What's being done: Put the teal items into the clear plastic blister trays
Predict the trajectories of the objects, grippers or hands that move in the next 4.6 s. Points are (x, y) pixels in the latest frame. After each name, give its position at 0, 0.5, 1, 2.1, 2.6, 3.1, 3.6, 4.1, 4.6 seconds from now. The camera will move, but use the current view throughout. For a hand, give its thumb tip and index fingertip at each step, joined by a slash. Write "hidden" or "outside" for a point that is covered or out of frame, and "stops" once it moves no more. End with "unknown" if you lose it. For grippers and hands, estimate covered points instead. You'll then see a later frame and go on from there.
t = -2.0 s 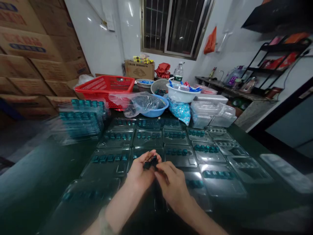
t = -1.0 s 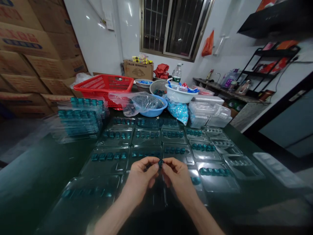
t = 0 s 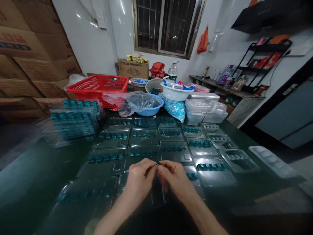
small teal plastic piece: (158, 164) (161, 163) (164, 163) (203, 126) (201, 126) (198, 129) stops
left hand: (158, 167)/(163, 170) (160, 166)/(164, 165) (164, 160)/(163, 164) (159, 154)/(159, 152) unknown
right hand: (160, 167)/(157, 172) (163, 167)/(155, 160) (166, 167)/(163, 160) (203, 125)/(203, 124) (200, 126)/(200, 125) (199, 127)/(199, 126) (167, 155)/(160, 150) (148, 179)/(143, 177) (142, 185)/(146, 178)

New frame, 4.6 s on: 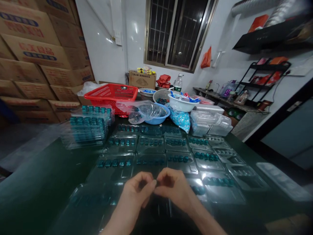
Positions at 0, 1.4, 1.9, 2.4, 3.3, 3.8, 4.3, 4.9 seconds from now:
small teal plastic piece: (157, 183) (258, 168) (239, 167) (234, 168) (244, 169) stops
small teal plastic piece: hidden hidden hidden hidden (195, 185) (189, 183) (185, 179) (187, 179)
right hand: (155, 191)/(159, 185) (254, 170)/(251, 169) (240, 167)/(236, 165) (239, 171)/(235, 170) (199, 188)/(194, 186) (194, 185)/(192, 183) (191, 185)/(187, 182) (193, 186)/(192, 185)

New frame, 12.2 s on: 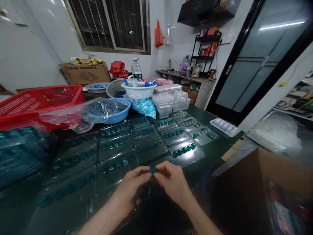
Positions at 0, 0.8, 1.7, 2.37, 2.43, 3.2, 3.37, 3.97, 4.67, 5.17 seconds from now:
small teal plastic piece: (153, 170) (152, 173) (162, 173) (169, 164) (172, 162) (198, 132) stops
handful of teal plastic pieces: (143, 193) hidden (148, 191) (159, 183) (163, 181) (154, 166) (155, 167) (158, 173) (160, 176) (157, 176)
left hand: (151, 174)/(152, 171) (152, 175)/(153, 173) (158, 174)/(160, 176) (168, 166)/(168, 171) (169, 163)/(171, 168) (159, 156)/(162, 155) (159, 154)/(163, 153) (161, 155)/(163, 160) (163, 158)/(166, 164) (160, 161)/(162, 157)
right hand: (158, 174)/(155, 171) (157, 171)/(156, 176) (166, 176)/(163, 169) (171, 171)/(169, 165) (175, 167)/(174, 162) (198, 131)/(199, 131) unknown

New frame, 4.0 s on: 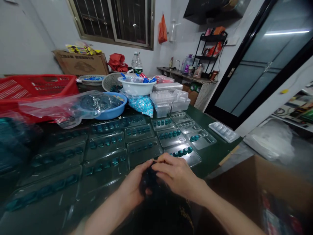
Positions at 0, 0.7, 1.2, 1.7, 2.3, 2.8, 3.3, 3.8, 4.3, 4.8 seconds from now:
small teal plastic piece: hidden (157, 169) (155, 165) (155, 171) (185, 154) (199, 135) stops
handful of teal plastic pieces: (149, 181) (151, 185) (147, 185) (143, 191) (159, 181) (152, 171) (156, 174) (151, 186) (144, 189) (143, 186)
left hand: (153, 161)/(156, 166) (156, 163)/(159, 170) (151, 167)/(155, 163) (151, 169)/(154, 175) (167, 164)/(171, 167) (158, 160)/(162, 161) (159, 156)/(166, 157) (153, 162)/(161, 170) (148, 164)/(156, 172) (149, 164)/(152, 172)
right hand: (160, 174)/(152, 169) (162, 173)/(158, 174) (159, 166)/(160, 167) (159, 173)/(159, 174) (192, 155)/(190, 151) (202, 132)/(201, 132) unknown

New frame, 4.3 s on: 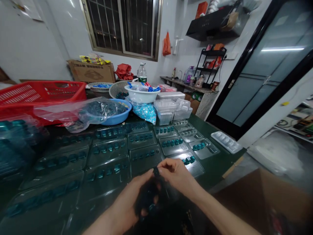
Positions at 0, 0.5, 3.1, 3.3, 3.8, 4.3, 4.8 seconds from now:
small teal plastic piece: (156, 172) (154, 172) hidden (206, 144) stops
handful of teal plastic pieces: (148, 198) (147, 195) (159, 171) (156, 177) (145, 192) (137, 202) (141, 198)
left hand: (153, 172)/(160, 181) (153, 172)/(155, 181) (164, 161)/(168, 161) (160, 160)/(165, 159) (150, 169)/(156, 176) (146, 174)/(153, 194) (150, 174)/(156, 188)

